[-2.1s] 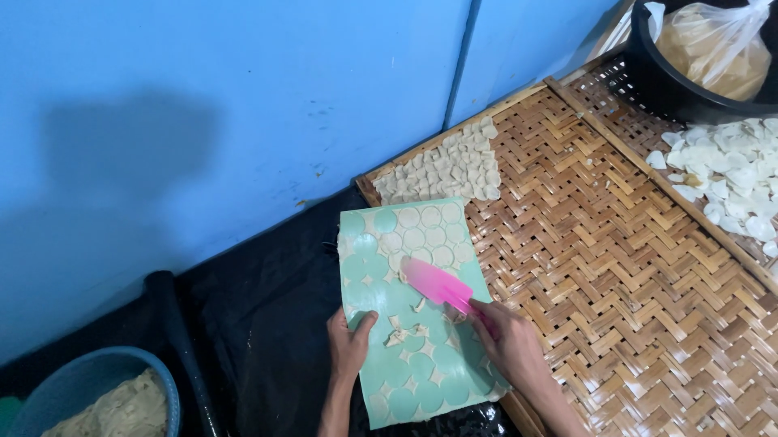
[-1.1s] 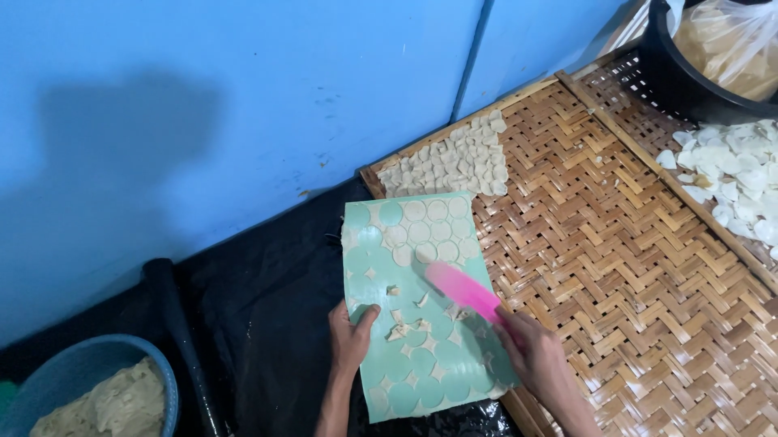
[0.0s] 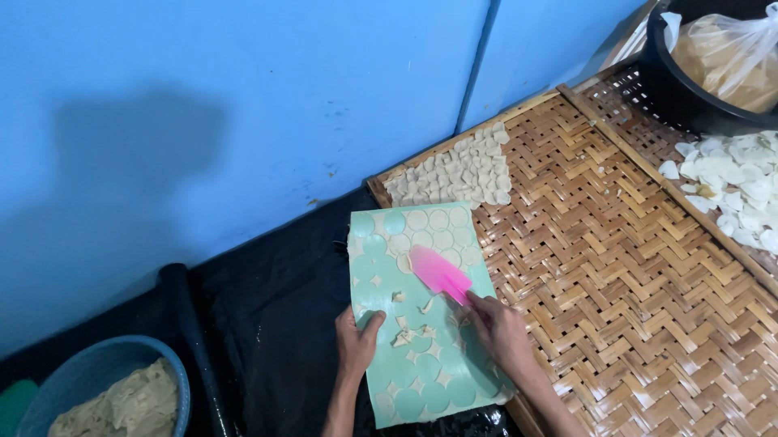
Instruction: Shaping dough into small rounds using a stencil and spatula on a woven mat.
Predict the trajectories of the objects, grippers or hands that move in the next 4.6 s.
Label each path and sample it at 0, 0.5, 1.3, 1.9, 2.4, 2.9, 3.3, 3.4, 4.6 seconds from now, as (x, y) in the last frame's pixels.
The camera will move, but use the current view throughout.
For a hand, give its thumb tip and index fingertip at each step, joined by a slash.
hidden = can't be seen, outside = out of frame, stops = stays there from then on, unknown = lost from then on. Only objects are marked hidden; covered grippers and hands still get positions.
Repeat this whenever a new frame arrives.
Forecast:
pink spatula: (447, 278) (468, 265) (532, 163) (538, 166) (478, 271) (473, 271) (465, 274) (464, 276) (540, 175)
dough round: (406, 263) (429, 247) (505, 142) (506, 141) (506, 141) (506, 141) (506, 141) (506, 141) hidden
dough round: (431, 259) (431, 259) (431, 259) (431, 259) (431, 259) (431, 259) (429, 257) (426, 257) (510, 155)
right hand: (473, 309)/(466, 294) (493, 304)/(489, 293) (537, 182)/(544, 181) (550, 195)/(556, 185) (500, 304)/(501, 292) (498, 306)/(496, 293) (494, 310)/(491, 297) (491, 310)/(489, 297) (548, 195)/(553, 194)

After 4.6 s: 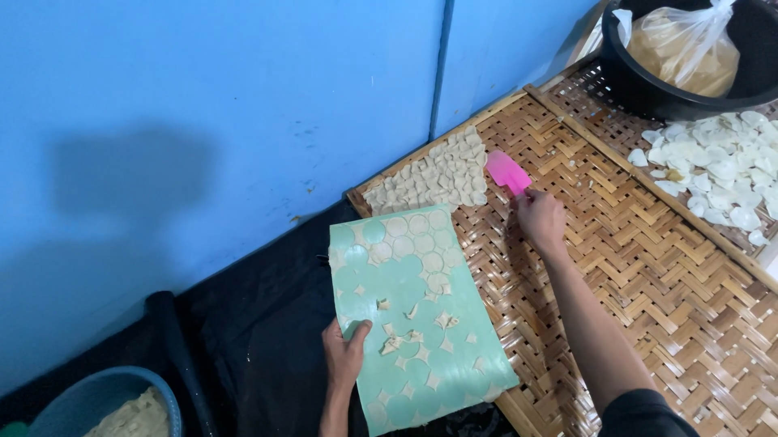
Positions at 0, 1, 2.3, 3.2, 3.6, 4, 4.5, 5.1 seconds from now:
pink spatula: (512, 176) (489, 295) (488, 300) (483, 299) (484, 316) (483, 309) (492, 330) (481, 293)
right hand: (521, 195)/(526, 194) (512, 327)/(512, 318) (525, 325)/(517, 313) (522, 320)/(512, 309) (529, 339)/(516, 321) (522, 333)/(513, 318) (531, 346)/(518, 331) (512, 325)/(506, 314)

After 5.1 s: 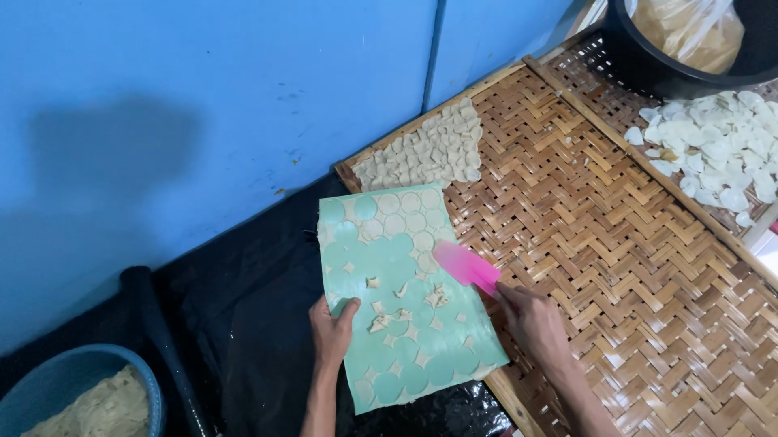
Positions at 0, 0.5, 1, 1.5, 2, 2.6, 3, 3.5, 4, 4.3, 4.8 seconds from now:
pink spatula: (473, 268) (464, 271) (481, 263) (508, 164) (513, 155) (477, 206) (474, 252) (460, 259) (426, 282) (471, 256) (470, 253)
dough round: (427, 262) (427, 261) (445, 249) (482, 141) stops
right hand: (502, 300)/(497, 289) (494, 296)/(491, 286) (511, 293)/(503, 285) (522, 188)/(526, 182) (527, 181)/(530, 169) (502, 238)/(502, 225) (498, 285)/(498, 273) (485, 290)/(486, 277) (462, 306)/(457, 290) (495, 293)/(493, 281) (492, 284)/(492, 271)

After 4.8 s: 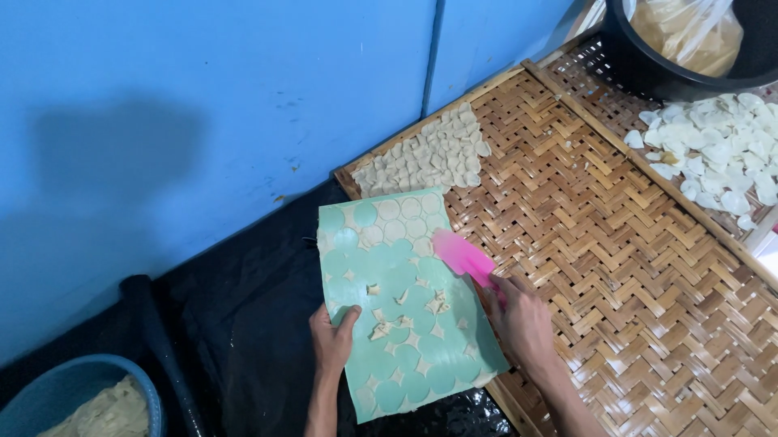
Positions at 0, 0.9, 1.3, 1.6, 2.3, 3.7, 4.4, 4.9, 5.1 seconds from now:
pink spatula: (469, 259) (495, 230) (507, 178) (511, 174) (492, 260) (476, 261) (477, 268) (477, 271) (468, 275)
dough round: (424, 246) (465, 209) (481, 158) stops
right hand: (491, 290)/(491, 277) (511, 268)/(511, 260) (517, 202)/(523, 196) (521, 200)/(527, 194) (512, 294)/(516, 285) (500, 300)/(495, 290) (498, 301)/(499, 293) (500, 305)/(504, 295) (493, 308)/(494, 298)

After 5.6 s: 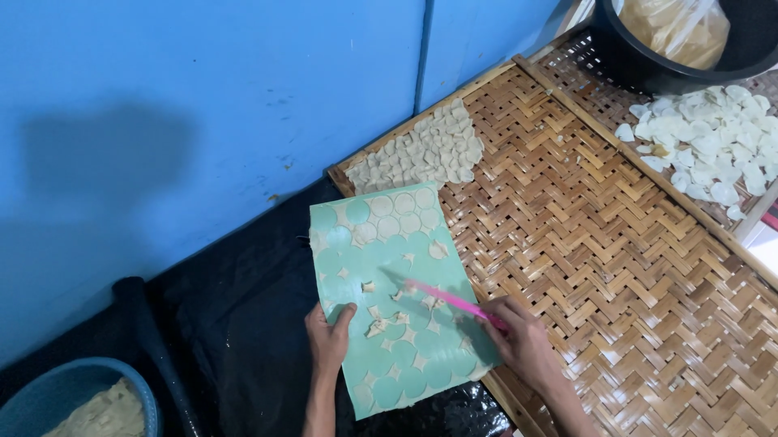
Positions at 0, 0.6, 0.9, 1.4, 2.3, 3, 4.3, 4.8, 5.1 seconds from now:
pink spatula: (442, 296) (442, 295) (451, 319) (491, 266) (505, 194) (513, 184) (502, 183) (515, 187) (487, 235)
dough round: (438, 250) (438, 250) (438, 250) (438, 250) (476, 173) stops
right hand: (488, 323)/(481, 313) (487, 326)/(474, 307) (500, 343)/(479, 324) (509, 303)/(510, 292) (515, 224)/(520, 214) (526, 221)/(530, 204) (521, 218)/(524, 200) (526, 225)/(531, 215) (508, 275)/(508, 263)

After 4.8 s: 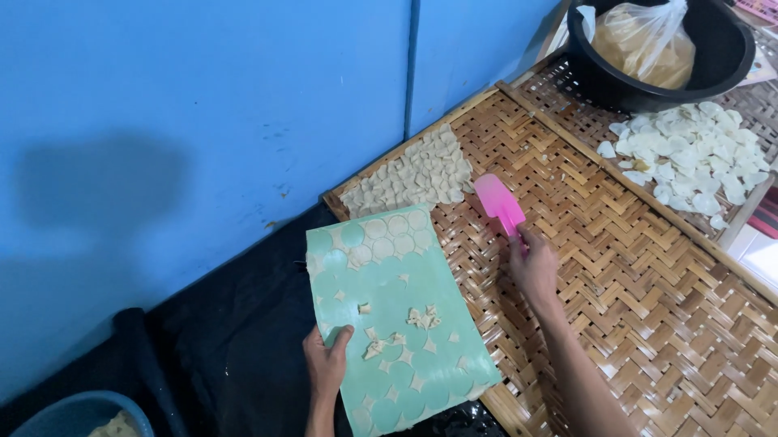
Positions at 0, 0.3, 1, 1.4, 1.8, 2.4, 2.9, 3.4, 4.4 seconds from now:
pink spatula: (502, 204) (478, 251) (444, 263) (451, 264) (441, 262) (437, 262) (436, 263) (475, 231) (480, 133)
dough round: (404, 244) (404, 244) (404, 244) (404, 244) (404, 244) (404, 243) (400, 245) (446, 209) (453, 125)
right hand: (515, 240)/(519, 230) (500, 290)/(500, 277) (466, 297)/(466, 283) (470, 297)/(473, 283) (464, 295)/(463, 281) (459, 294)/(459, 283) (460, 297)/(459, 285) (490, 267)/(490, 259) (491, 150)/(495, 144)

